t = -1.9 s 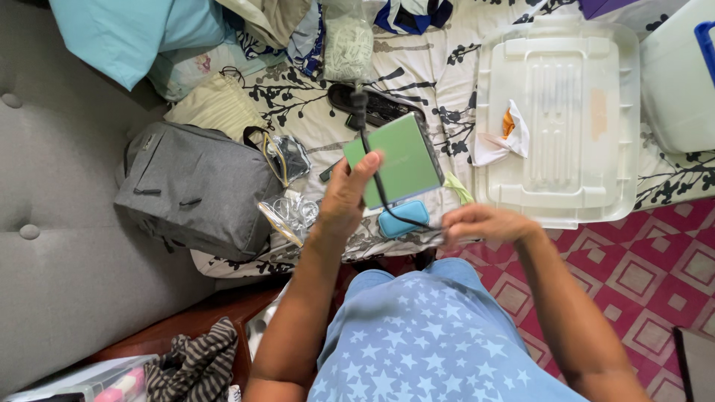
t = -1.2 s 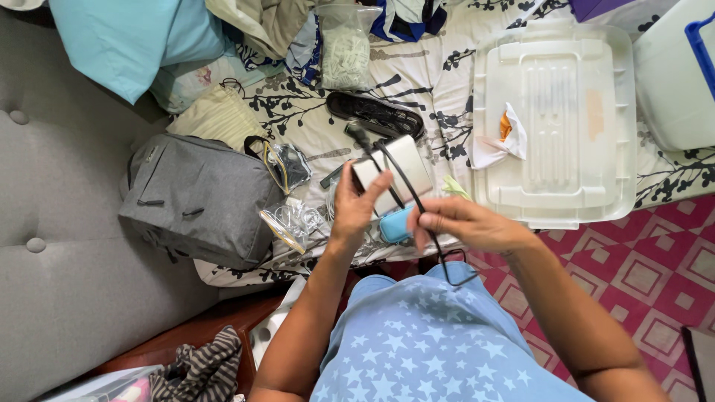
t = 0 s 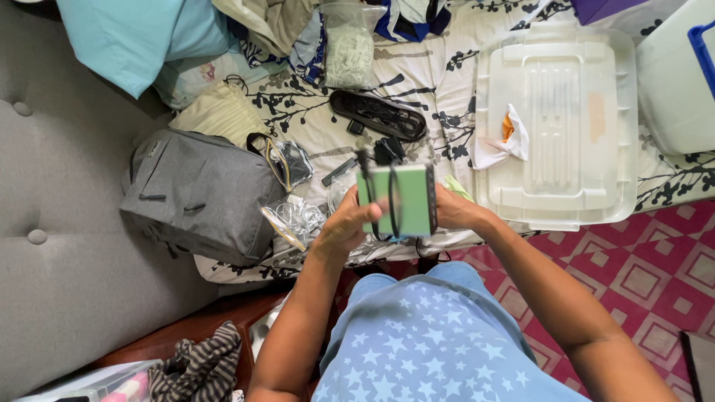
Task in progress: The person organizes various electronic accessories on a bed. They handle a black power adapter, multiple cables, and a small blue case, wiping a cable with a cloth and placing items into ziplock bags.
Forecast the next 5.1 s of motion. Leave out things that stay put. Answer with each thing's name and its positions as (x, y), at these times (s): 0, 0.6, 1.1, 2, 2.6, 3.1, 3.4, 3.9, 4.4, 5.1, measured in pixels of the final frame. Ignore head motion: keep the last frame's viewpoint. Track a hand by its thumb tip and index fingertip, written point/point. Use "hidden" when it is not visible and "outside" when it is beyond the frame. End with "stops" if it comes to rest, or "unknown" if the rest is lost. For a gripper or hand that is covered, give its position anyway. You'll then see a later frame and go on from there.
green power adapter with black cord: (397, 201) (401, 198) (387, 163) (386, 178) (396, 182) (379, 179) (378, 174) (383, 180) (379, 177) (388, 191)
left hand: (380, 209)/(397, 186) (404, 215)/(392, 182) (376, 175)/(378, 161) (357, 163)/(379, 162) (398, 190)/(388, 158) (368, 177)/(363, 159) (347, 163)/(366, 158) (381, 182)/(375, 160) (358, 168)/(364, 143) (406, 198)/(376, 170)
right hand: (408, 216)/(398, 200) (427, 168)/(448, 171) (416, 202)/(411, 213) (414, 226)/(408, 197) (440, 191)/(439, 183) (431, 212)/(424, 231) (411, 211)/(407, 204) (391, 222)/(378, 220) (420, 241)/(430, 256) (431, 175)/(419, 184)

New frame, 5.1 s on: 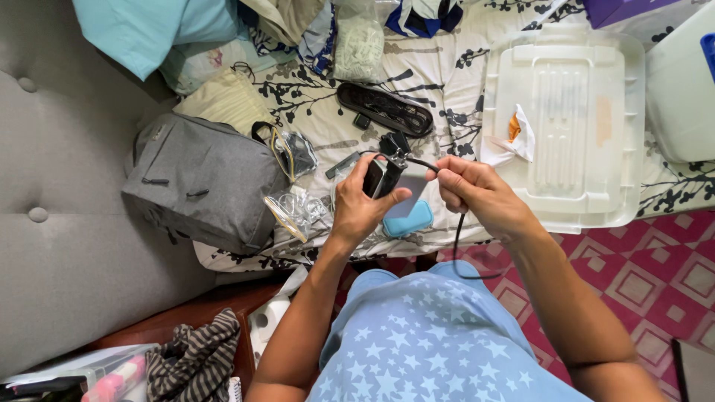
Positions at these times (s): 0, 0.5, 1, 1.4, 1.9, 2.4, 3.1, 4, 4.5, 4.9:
green power adapter with black cord: (394, 184) (404, 173) (400, 220) (380, 176) (380, 163) (402, 237) (416, 251) (439, 261) (444, 261) (443, 238)
left hand: (413, 193)/(382, 163) (373, 164)/(393, 153) (396, 223)/(402, 187) (387, 182)/(359, 156) (366, 162)/(371, 156) (396, 235)/(396, 204) (411, 245)/(399, 225) (455, 274)/(419, 224) (455, 261)/(416, 222) (404, 230)/(384, 225)
right hand: (439, 170)/(427, 179) (405, 220)/(409, 241) (437, 180)/(445, 192) (418, 197)/(410, 203) (402, 244)/(400, 256) (421, 218)/(414, 218) (429, 238)/(419, 230) (432, 249)/(430, 239) (434, 248)/(434, 250) (441, 213)/(437, 221)

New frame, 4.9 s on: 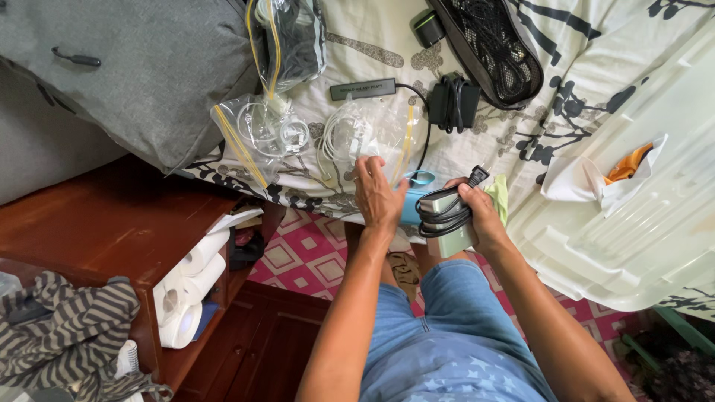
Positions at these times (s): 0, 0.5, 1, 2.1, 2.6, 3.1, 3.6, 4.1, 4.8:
green power adapter with black cord: (446, 219) (421, 210) (421, 211) (436, 188) (431, 167) (418, 160) (400, 149) (402, 129) (398, 124)
clear ziplock bag with yellow seal: (374, 136) (381, 142) (379, 148) (377, 177) (400, 166) (413, 157) (410, 151) (380, 125) (359, 99)
left hand: (402, 180)/(380, 166) (387, 189)/(395, 172) (393, 195)/(399, 177) (393, 213)/(410, 174) (418, 200)/(439, 162) (412, 205)/(431, 168) (399, 202)/(422, 162) (385, 169)/(410, 133) (390, 164)/(372, 131)
right hand: (463, 189)/(449, 191) (433, 176)/(422, 164) (433, 175)/(411, 170) (459, 160)/(450, 168) (458, 164)/(459, 159) (450, 169)/(439, 171) (417, 164)/(416, 164) (406, 153)/(405, 135) (399, 131)/(409, 127)

